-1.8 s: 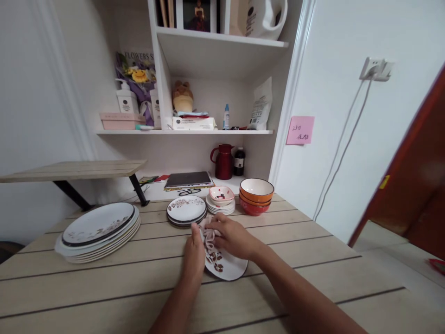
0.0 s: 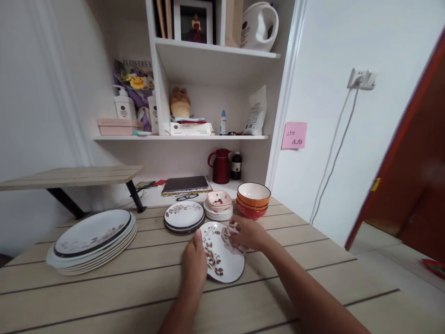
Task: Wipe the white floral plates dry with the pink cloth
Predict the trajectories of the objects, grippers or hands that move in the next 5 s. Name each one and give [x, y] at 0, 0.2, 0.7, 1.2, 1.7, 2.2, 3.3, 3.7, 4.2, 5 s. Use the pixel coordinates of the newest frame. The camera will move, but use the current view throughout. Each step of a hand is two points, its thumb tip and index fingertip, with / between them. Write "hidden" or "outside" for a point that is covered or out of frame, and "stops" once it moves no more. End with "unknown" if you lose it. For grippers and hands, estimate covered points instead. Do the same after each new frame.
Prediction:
small white floral plate: [221, 252] [220, 251] [228, 262] [219, 252] [219, 252] [221, 253] [222, 254] [227, 247] [231, 244] [212, 227]
pink cloth: [235, 236] [226, 226] [210, 234] [232, 240] [223, 262] [218, 228] [228, 226] [236, 228] [238, 227] [242, 205]
left hand: [199, 229]/[206, 238] [199, 230]/[206, 237] [203, 231]/[210, 239] [200, 235]/[203, 239] [198, 232]/[204, 237] [196, 230]/[207, 237] [207, 235]/[209, 237] [197, 230]/[193, 220] [217, 261]/[241, 246] [208, 232]/[205, 223]
right hand: [233, 242]/[231, 229] [226, 231]/[225, 224] [213, 238]/[202, 228] [238, 239]/[234, 234] [227, 269]/[219, 257] [220, 232]/[215, 222] [224, 242]/[221, 207] [233, 230]/[227, 214] [235, 220]/[235, 217] [246, 203]/[236, 194]

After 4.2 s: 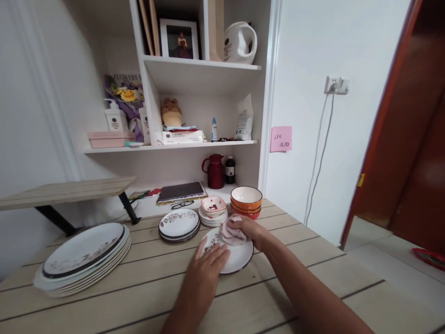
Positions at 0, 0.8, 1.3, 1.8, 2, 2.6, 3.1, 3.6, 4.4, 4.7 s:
small white floral plate: [226, 250] [207, 234] [217, 247] [231, 257] [231, 262] [205, 236] [205, 238] [206, 233] [215, 233] [212, 230]
pink cloth: [233, 232] [235, 210] [226, 221] [188, 249] [207, 239] [209, 208] [192, 252] [220, 214] [250, 248] [242, 253]
left hand: [213, 269]/[235, 251] [203, 240]/[200, 231] [213, 248]/[214, 240] [219, 256]/[215, 243] [223, 257]/[225, 249] [198, 241]/[197, 227] [199, 242]/[197, 229] [198, 239]/[195, 227] [210, 255]/[220, 240] [186, 238]/[173, 222]
right hand: [230, 226]/[229, 223] [238, 208]/[228, 200] [225, 224]/[218, 213] [196, 255]/[181, 262] [210, 232]/[199, 228] [229, 222]/[224, 225] [198, 251]/[188, 240] [226, 214]/[219, 211] [226, 219]/[218, 220] [222, 229]/[215, 221]

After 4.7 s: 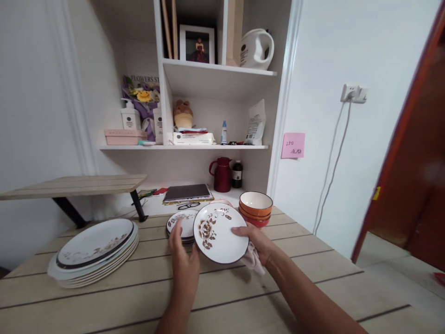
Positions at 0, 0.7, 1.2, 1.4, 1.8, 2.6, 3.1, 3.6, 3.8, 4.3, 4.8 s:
small white floral plate: [221, 233] [212, 257] [219, 261] [217, 258] [214, 257] [220, 264] [216, 257] [225, 265] [224, 263] [222, 260] [225, 263]
pink cloth: [253, 260] [252, 234] [224, 242] [223, 245] [218, 249] [208, 242] [226, 269] [217, 236] [227, 240] [214, 276] [227, 239]
left hand: [196, 239]/[183, 222] [206, 259]/[207, 245] [214, 264]/[216, 245] [213, 262]/[214, 243] [210, 255]/[211, 242] [202, 239]/[218, 237] [203, 240]/[217, 238] [203, 239]/[221, 237] [202, 239]/[223, 240] [196, 239]/[220, 240] [200, 239]/[222, 238]
right hand: [233, 233]/[224, 224] [247, 210]/[245, 211] [225, 235]/[219, 229] [228, 239]/[217, 233] [220, 254]/[212, 256] [214, 253]/[202, 242] [235, 275]/[222, 272] [221, 245]/[211, 238] [233, 248]/[225, 241] [218, 282]/[208, 279] [229, 246]/[222, 238]

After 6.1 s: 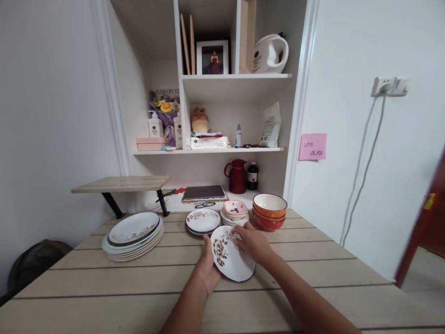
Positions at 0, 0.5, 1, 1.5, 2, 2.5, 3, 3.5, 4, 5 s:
small white floral plate: [232, 253] [232, 266] [226, 272] [219, 264] [230, 271] [227, 267] [220, 259] [224, 258] [218, 255] [225, 265]
pink cloth: [237, 236] [229, 278] [222, 243] [227, 278] [236, 246] [220, 243] [220, 258] [228, 236] [214, 249] [217, 245]
left hand: [210, 234]/[231, 235] [210, 242]/[231, 243] [203, 249]/[224, 244] [202, 248]/[220, 245] [208, 247]/[227, 247] [211, 247]/[225, 245] [202, 244]/[218, 241] [207, 243]/[222, 240] [203, 242]/[217, 237] [208, 244]/[222, 242]
right hand: [237, 240]/[234, 234] [236, 287]/[223, 277] [226, 247]/[219, 241] [234, 289]/[222, 281] [239, 251]/[236, 241] [224, 245]/[219, 246] [220, 264]/[217, 258] [228, 243]/[226, 228] [223, 258]/[216, 250] [226, 258]/[215, 240]

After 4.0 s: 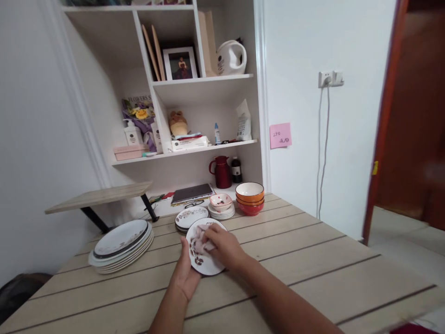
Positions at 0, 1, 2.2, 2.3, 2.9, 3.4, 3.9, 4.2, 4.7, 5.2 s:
small white floral plate: [207, 246] [214, 254] [211, 250] [213, 251] [209, 250] [215, 251] [210, 250] [218, 252] [223, 262] [207, 247]
pink cloth: [202, 241] [205, 237] [220, 248] [217, 236] [206, 273] [235, 226] [222, 238] [221, 225] [205, 230] [219, 239]
left hand: [191, 237]/[205, 231] [196, 237]/[210, 234] [195, 236]/[208, 234] [197, 237]/[210, 234] [186, 238]/[206, 235] [193, 238]/[208, 235] [192, 237]/[207, 233] [203, 238]/[214, 233] [215, 251]/[217, 241] [201, 242]/[202, 234]
right hand: [212, 248]/[205, 242] [214, 247]/[203, 233] [228, 249]/[217, 237] [224, 241]/[216, 229] [216, 272]/[213, 268] [237, 226]/[236, 225] [233, 243]/[224, 237] [231, 233]/[224, 225] [213, 239]/[205, 236] [226, 241]/[221, 240]

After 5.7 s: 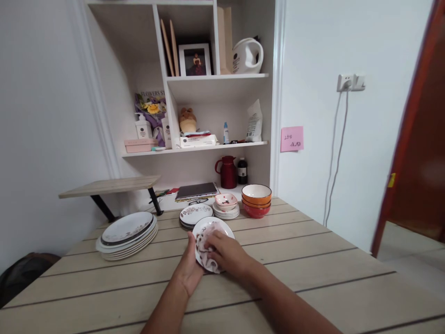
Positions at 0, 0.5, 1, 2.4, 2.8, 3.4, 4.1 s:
small white floral plate: [213, 244] [223, 251] [223, 255] [188, 233] [191, 229] [193, 223] [195, 216]
pink cloth: [209, 248] [221, 233] [224, 247] [237, 235] stops
left hand: [196, 232]/[212, 230] [200, 234]/[217, 232] [203, 234]/[220, 235] [182, 237]/[182, 230] [177, 233]/[182, 227] [176, 236]/[180, 230] [178, 236]/[182, 231]
right hand: [212, 256]/[205, 248] [225, 235]/[223, 230] [229, 249]/[227, 244] [214, 230]/[211, 241] [204, 232]/[205, 235] unknown

